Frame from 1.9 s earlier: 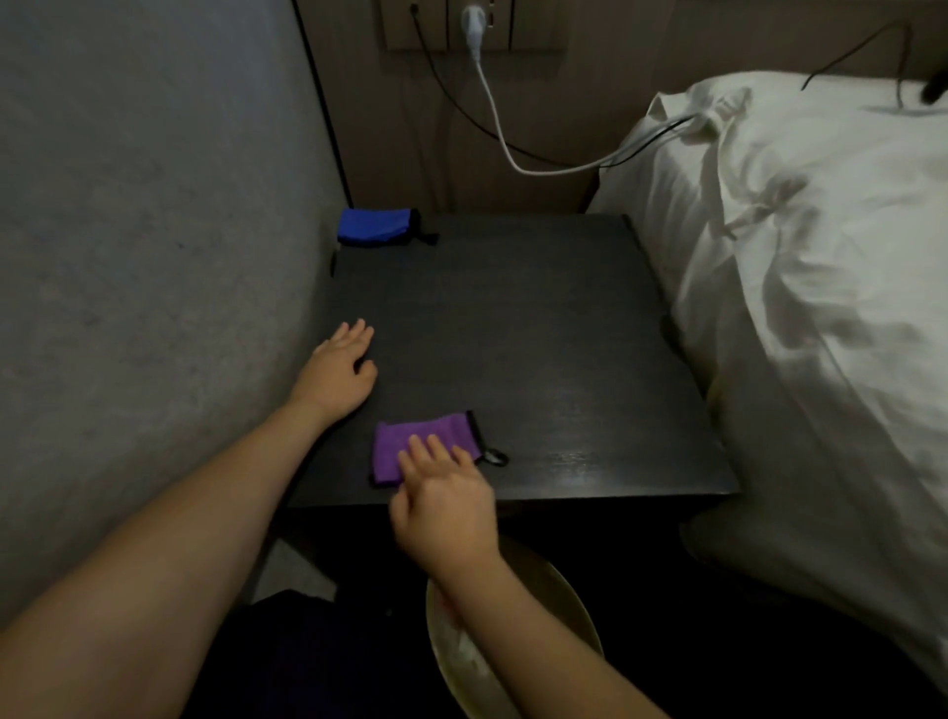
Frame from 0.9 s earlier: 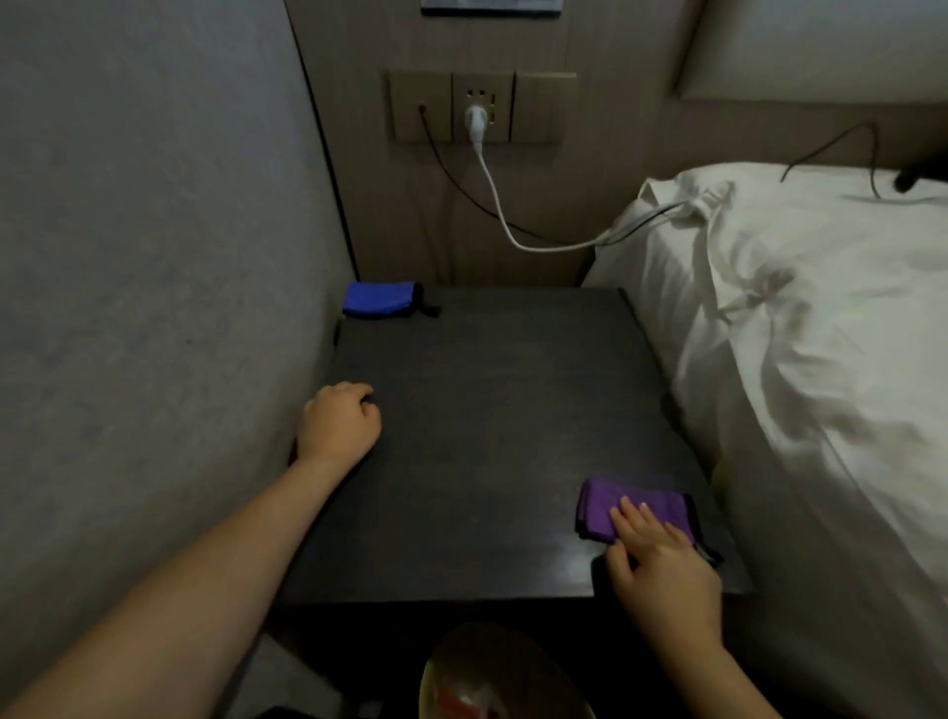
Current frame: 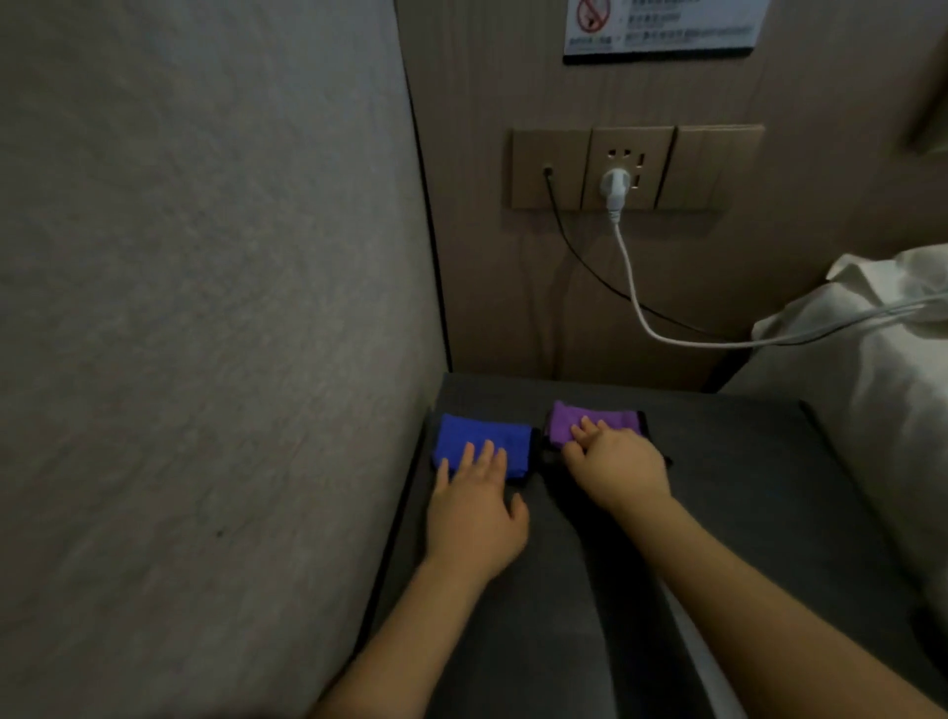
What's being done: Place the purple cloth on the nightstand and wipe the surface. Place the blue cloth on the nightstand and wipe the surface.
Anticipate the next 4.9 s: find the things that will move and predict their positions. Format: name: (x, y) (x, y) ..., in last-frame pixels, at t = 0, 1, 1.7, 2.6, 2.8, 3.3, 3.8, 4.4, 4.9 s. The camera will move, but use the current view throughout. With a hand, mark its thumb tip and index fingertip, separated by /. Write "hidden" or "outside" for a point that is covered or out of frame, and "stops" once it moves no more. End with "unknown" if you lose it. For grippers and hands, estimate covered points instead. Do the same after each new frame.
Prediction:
purple folded cloth: (597, 427) (480, 386) stops
blue folded cloth: (486, 448) (495, 443) (594, 397) (765, 415) (779, 417) (782, 418) (742, 442) (501, 435) (458, 448)
left hand: (521, 489)/(499, 437) (515, 502)/(515, 456) (506, 510)/(504, 453) (504, 506)/(504, 455) (504, 506)/(503, 456) (502, 505)/(502, 455) (503, 518)/(503, 467) (507, 541)/(512, 491) (499, 543)/(499, 520)
right hand: (567, 437)/(571, 420) (473, 453)/(467, 445) (561, 405)/(570, 382) (749, 423)/(739, 404) (768, 427)/(760, 403) (771, 434)/(761, 399) (715, 446)/(718, 421) (470, 449)/(473, 424) (443, 465)/(431, 441)

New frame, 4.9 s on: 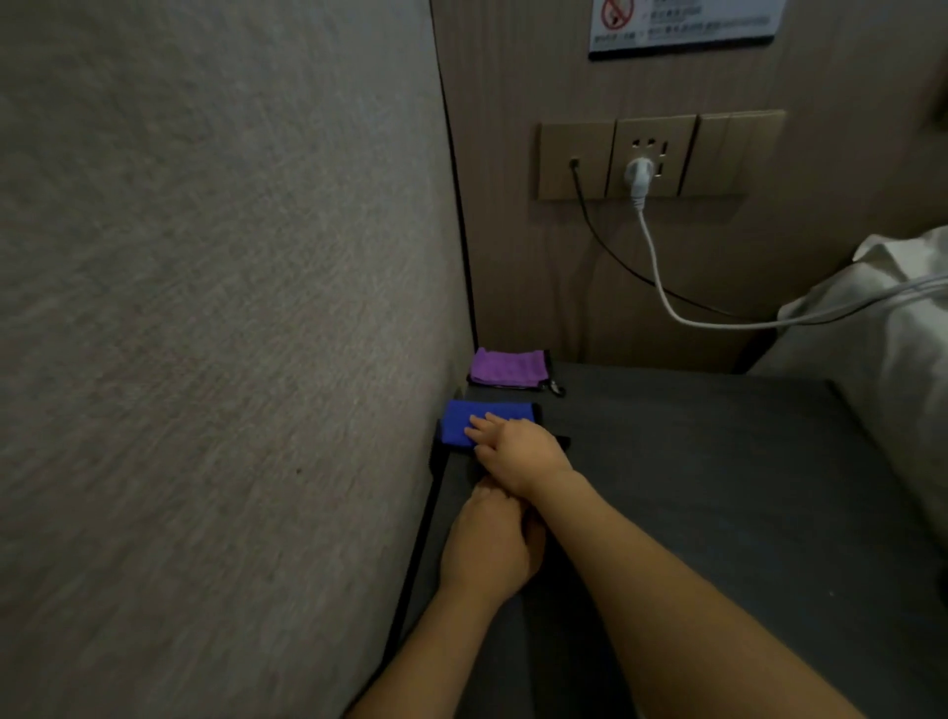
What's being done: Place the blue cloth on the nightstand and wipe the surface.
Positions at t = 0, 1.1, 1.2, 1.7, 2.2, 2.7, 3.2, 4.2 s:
blue folded cloth: (490, 424) (844, 455) (831, 456) (542, 439) (484, 461) (715, 476) (868, 506) (489, 483)
left hand: (532, 508)/(530, 489) (521, 543)/(522, 494) (522, 550)/(525, 490) (531, 575)/(540, 517) (533, 567)/(537, 531) (525, 570)/(530, 513) (530, 589)/(533, 525) (536, 598)/(532, 573)
right hand: (477, 439)/(464, 419) (818, 462)/(815, 440) (807, 462)/(802, 439) (514, 452)/(515, 427) (478, 480)/(457, 454) (710, 497)/(685, 469) (874, 539)/(834, 500) (475, 506)/(455, 470)

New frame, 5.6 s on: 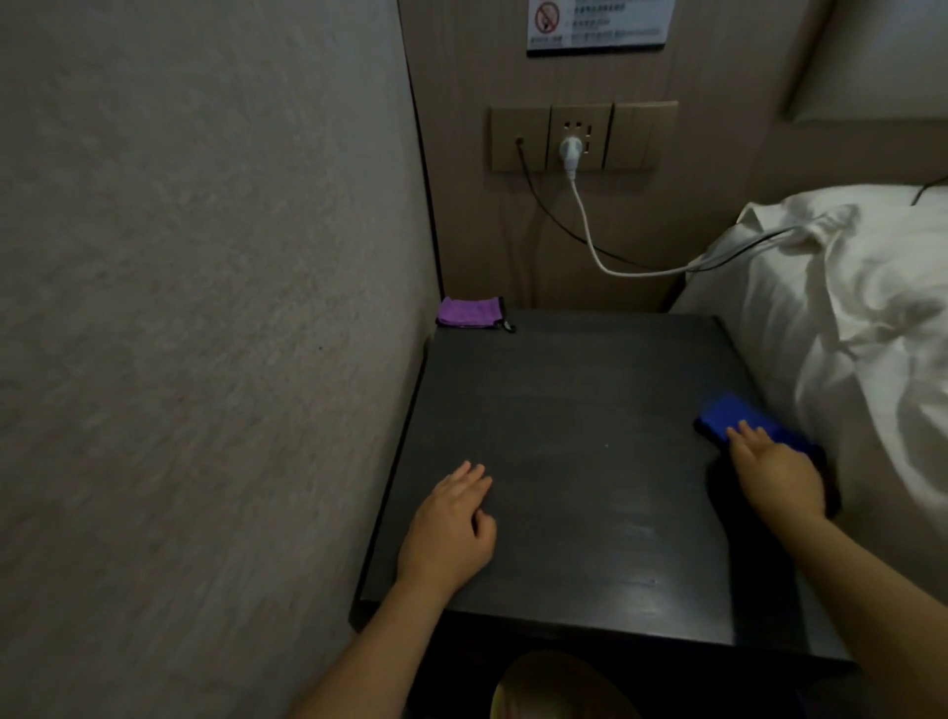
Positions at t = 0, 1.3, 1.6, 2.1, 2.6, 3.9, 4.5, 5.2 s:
blue folded cloth: (757, 433) (470, 441) (596, 444) (762, 465) (671, 470) (587, 491) (799, 525) (522, 495)
left hand: (483, 504)/(489, 464) (476, 514)/(487, 479) (467, 522)/(478, 484) (466, 521)/(479, 481) (456, 502)/(466, 479) (453, 469)/(450, 436) (451, 473)/(451, 438) (452, 428)/(438, 447)
right hand: (730, 436)/(729, 426) (459, 455)/(453, 451) (585, 456)/(570, 446) (754, 488)/(736, 458) (642, 481)/(643, 461) (575, 512)/(552, 489) (768, 533)/(762, 508) (490, 527)/(489, 504)

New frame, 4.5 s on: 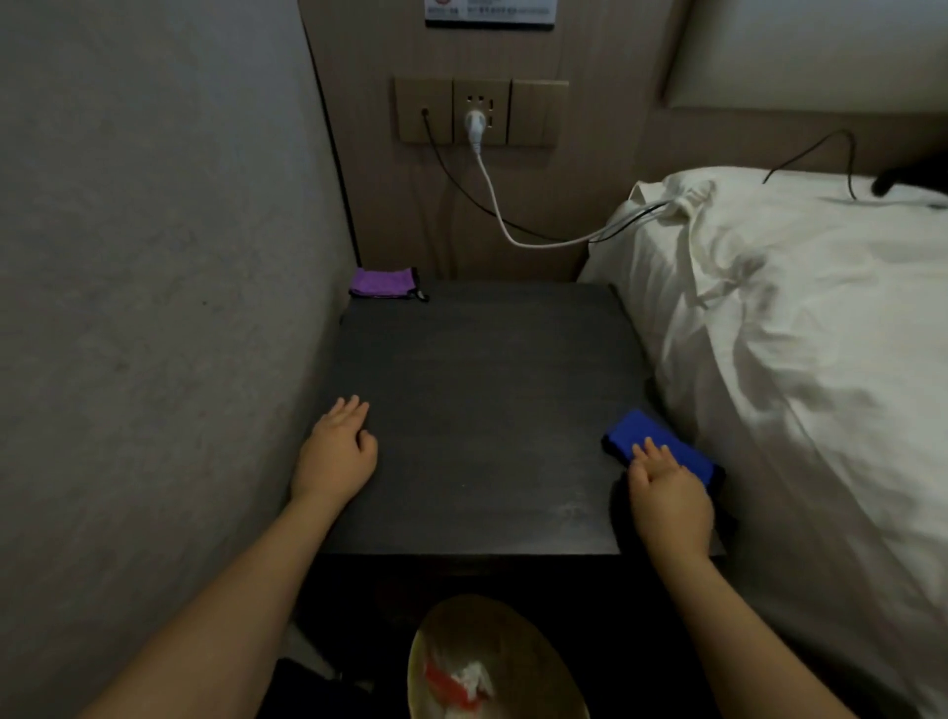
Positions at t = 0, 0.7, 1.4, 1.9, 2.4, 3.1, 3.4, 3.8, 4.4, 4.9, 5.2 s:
blue folded cloth: (664, 452) (426, 445) (371, 478) (638, 465) (644, 483) (351, 483) (341, 499) (558, 481) (638, 491) (412, 486) (339, 497)
left hand: (360, 431)/(360, 400) (359, 389)/(348, 410) (358, 413)/(365, 398) (361, 435)/(363, 401) (365, 427)/(363, 395) (353, 402)/(358, 395) (356, 408)/(363, 394) (363, 434)/(362, 401) (366, 425)/(363, 394) (352, 431)/(363, 403) (348, 412)/(362, 401)
right hand: (638, 461)/(637, 442) (393, 474)/(397, 457) (351, 498)/(341, 479) (622, 490)/(614, 470) (616, 487)/(624, 466) (302, 528)/(300, 528) (323, 538)/(310, 524) (541, 521)/(527, 519) (611, 498)/(611, 476) (375, 529)/(371, 527) (302, 548)/(298, 540)

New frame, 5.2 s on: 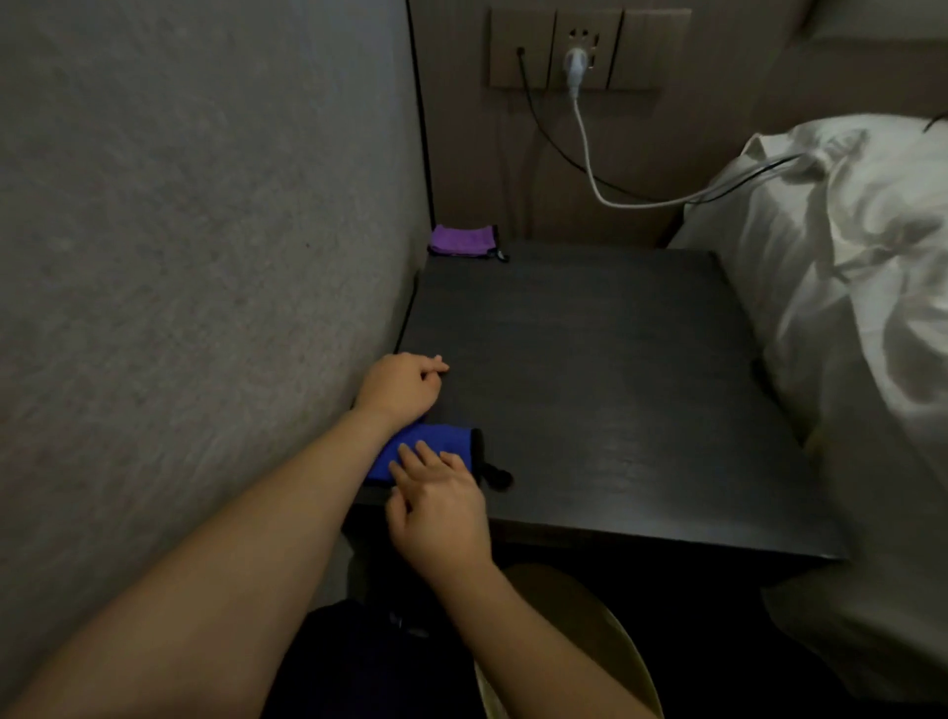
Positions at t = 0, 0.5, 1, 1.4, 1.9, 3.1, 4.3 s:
blue folded cloth: (425, 454) (421, 480) (665, 508) (791, 492) (658, 386) (523, 362) (459, 260)
left hand: (431, 370)/(444, 361) (433, 384)/(445, 359) (432, 395)/(443, 366) (434, 392)/(444, 364) (433, 393)/(444, 362) (538, 398)/(535, 351) (472, 277)/(471, 253)
right hand: (391, 501)/(383, 492) (395, 536)/(377, 521) (643, 559)/(617, 540) (765, 519)/(745, 510) (625, 397)/(630, 369) (539, 395)/(533, 359) (474, 288)/(470, 262)

